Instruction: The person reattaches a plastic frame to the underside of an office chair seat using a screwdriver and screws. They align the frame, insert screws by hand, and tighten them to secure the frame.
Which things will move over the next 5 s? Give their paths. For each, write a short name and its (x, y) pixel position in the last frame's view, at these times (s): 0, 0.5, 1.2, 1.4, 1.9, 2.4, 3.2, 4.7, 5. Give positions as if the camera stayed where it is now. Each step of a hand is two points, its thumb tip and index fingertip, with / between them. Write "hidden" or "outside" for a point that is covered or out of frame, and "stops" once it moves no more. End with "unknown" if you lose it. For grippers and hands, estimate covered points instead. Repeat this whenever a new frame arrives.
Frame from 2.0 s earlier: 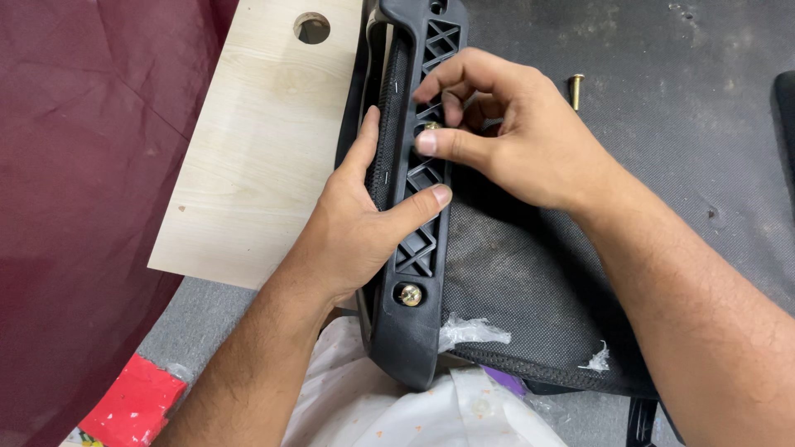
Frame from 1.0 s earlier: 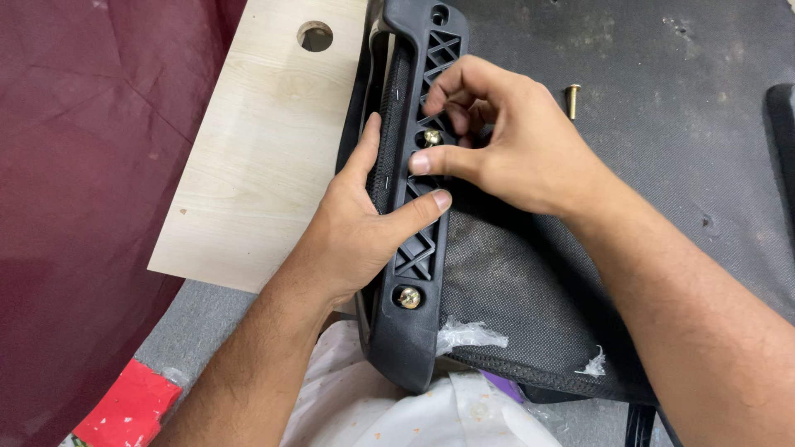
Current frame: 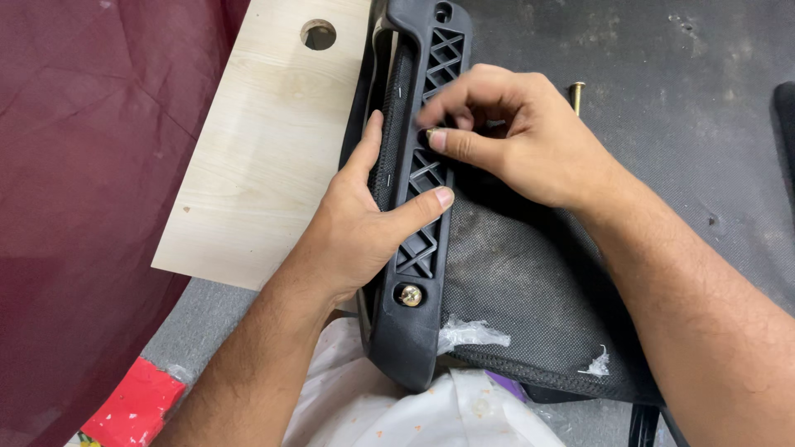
brass screw: (431, 132) (435, 134) (431, 146) (430, 150) (439, 151) stops
brass screw: (578, 98) (578, 98) (578, 98) (578, 98) (578, 98) (548, 88) hidden (457, 25) (454, 27)
left hand: (447, 196)/(393, 110) (447, 200)/(387, 114) (393, 81)/(437, 118) (405, 71)/(436, 111) (431, 86)/(426, 120) (438, 101)/(426, 126) (443, 105)/(430, 135) (443, 102)/(420, 133) (444, 100)/(421, 132)
right hand: (423, 145)/(423, 121) (418, 148)/(464, 130) (418, 131)/(450, 131) (417, 133)/(444, 116) (440, 127)/(459, 85) (533, 73)/(530, 55) (459, 28)/(455, 19) (442, 44)/(454, 24) (437, 44)/(465, 39)

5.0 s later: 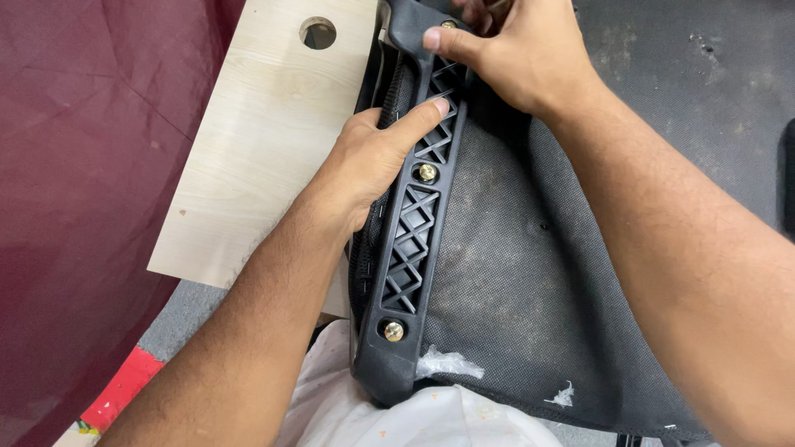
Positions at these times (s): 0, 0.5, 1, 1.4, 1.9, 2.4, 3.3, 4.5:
right hand: (435, 37)/(466, 29) (442, 29)/(457, 17) (434, 29)/(474, 19) (434, 22)/(456, 16) (436, 25)/(458, 24) (434, 18)/(462, 18) (432, 15)/(443, 11) outside/(456, 12)

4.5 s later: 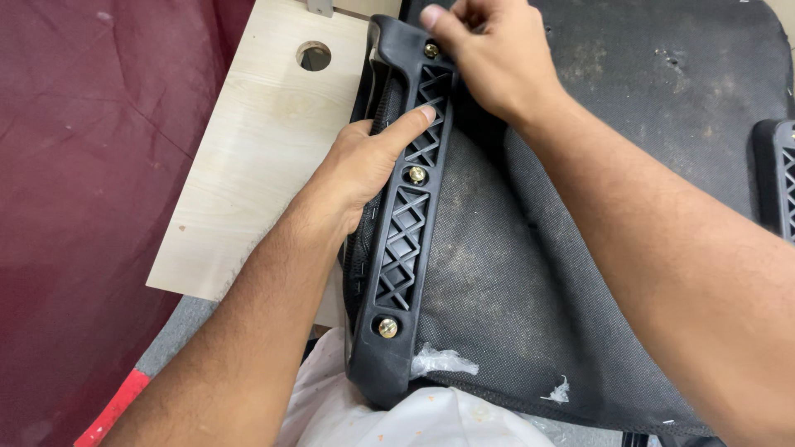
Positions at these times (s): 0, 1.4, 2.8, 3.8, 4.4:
black plastic lattice frame: (412, 197) (410, 196) (414, 194) (408, 184) (412, 176)
black office chair seat: (547, 199) (547, 199) (547, 199) (547, 199) (614, 223)
brass screw: (417, 175) (417, 175) (417, 175) (407, 161) (447, 177)
brass screw: (431, 50) hidden (428, 47) (450, 49) (450, 49)
left hand: (429, 111)/(412, 142) (427, 113)/(412, 136) (427, 110)/(414, 138) (418, 88)/(418, 128) (423, 80)/(427, 121)
right hand: (424, 23)/(442, 39) (433, 47)/(439, 39) (424, 22)/(445, 32) (401, 160)/(417, 149) (431, 146)/(459, 157)

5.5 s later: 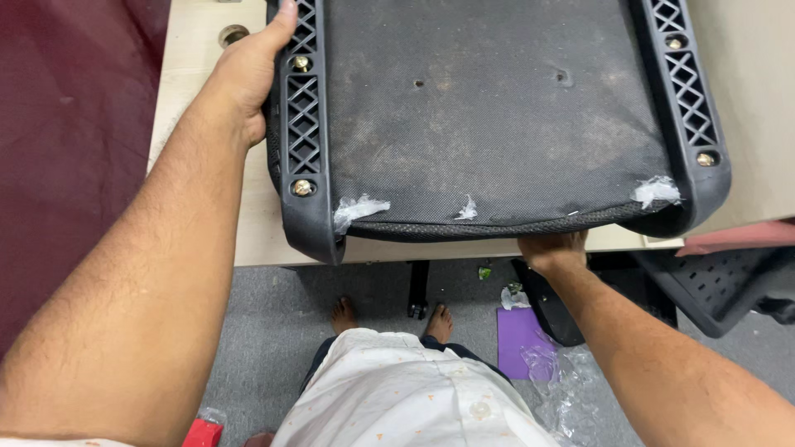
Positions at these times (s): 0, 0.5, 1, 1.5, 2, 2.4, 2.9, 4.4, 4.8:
black plastic lattice frame: (302, 89) (300, 74) (298, 52) (306, 58) (326, 100) (357, 116) (345, 135) stops
black office chair seat: (487, 68) (494, 48) (501, 21) (475, 8) (426, 40) (393, 31) (398, 25) stops
black-handled screwdriver: hidden hidden hidden (501, 244) (572, 227) outside outside outside outside
left hand: (288, 8)/(312, 37) (285, 56)/(310, 67) (285, 74)/(306, 75) (294, 69)/(312, 75) (306, 43)/(313, 49) (334, 22)/outside (329, 9)/outside (330, 2)/(322, 2) (332, 0)/outside
right hand: (517, 224)/(533, 211) (489, 206)/(491, 195) (453, 197)/(456, 188) (476, 254)/(491, 235) (590, 198)/(622, 156) outside outside outside outside

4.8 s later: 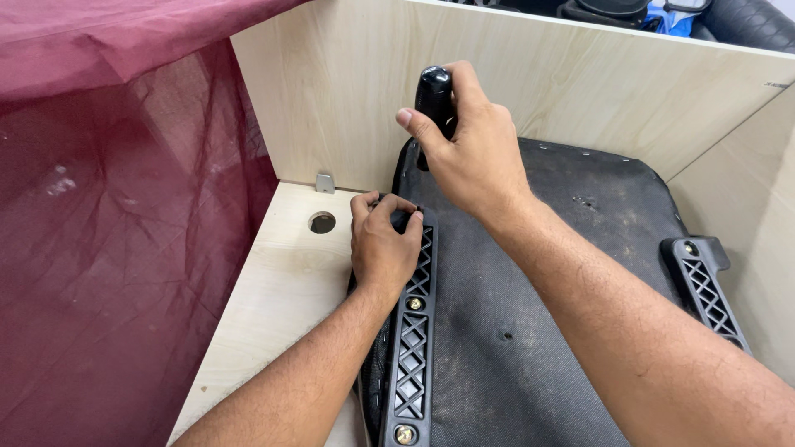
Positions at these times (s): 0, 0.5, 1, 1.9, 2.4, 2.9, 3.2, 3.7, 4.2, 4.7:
black-handled screwdriver: (430, 127) (464, 131) (459, 140) (458, 141) (456, 141) (445, 138) (433, 140) (441, 122) (449, 130) (451, 142)
left hand: (419, 217)/(410, 214) (419, 220)/(411, 209) (418, 222)/(408, 206) (417, 221)/(408, 204) (418, 221)/(409, 205) (423, 217)/(414, 216) (426, 216)/(413, 208) (430, 217)/(383, 181) (429, 217)/(381, 180) (430, 223)/(419, 226)
right hand: (406, 117)/(433, 98) (464, 93)/(481, 95) (459, 103)/(477, 100) (453, 104)/(475, 103) (448, 107)/(476, 89) (447, 99)/(449, 52) (419, 92)/(421, 55) (410, 94)/(432, 66) (427, 106)/(450, 87) (437, 103)/(462, 82)

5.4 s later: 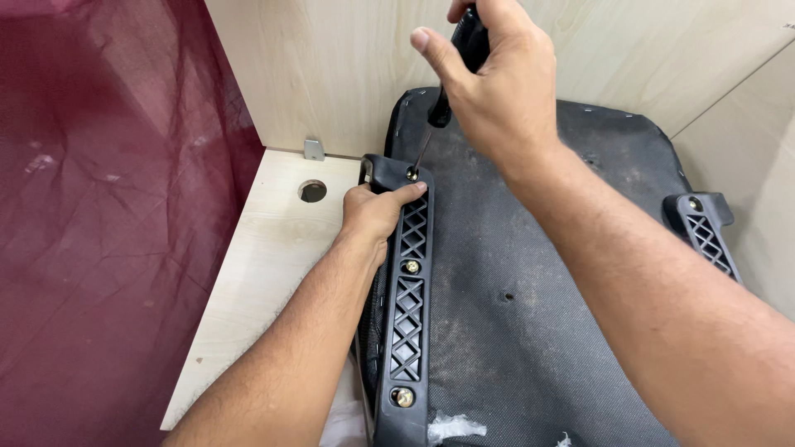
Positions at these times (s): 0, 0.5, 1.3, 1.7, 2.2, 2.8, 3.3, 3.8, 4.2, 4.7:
black-handled screwdriver: (447, 94) (432, 87) (443, 92) (433, 88) (447, 90) (450, 99) (443, 78) (438, 79) (456, 84) (430, 76)
left hand: (421, 186)/(412, 186) (422, 188)/(367, 157) (424, 187)/(366, 156) (428, 187)/(366, 158) (429, 187)/(366, 155) (428, 186)/(364, 153) (430, 179)/(414, 174) stops
right hand: (424, 30)/(458, 15) (431, 35)/outside (439, 22)/(453, 12) outside (445, 35)/(442, 7) (435, 31)/(460, 23) (424, 16)/outside (430, 18)/outside (459, 12)/(477, 15) (428, 20)/(400, 10)

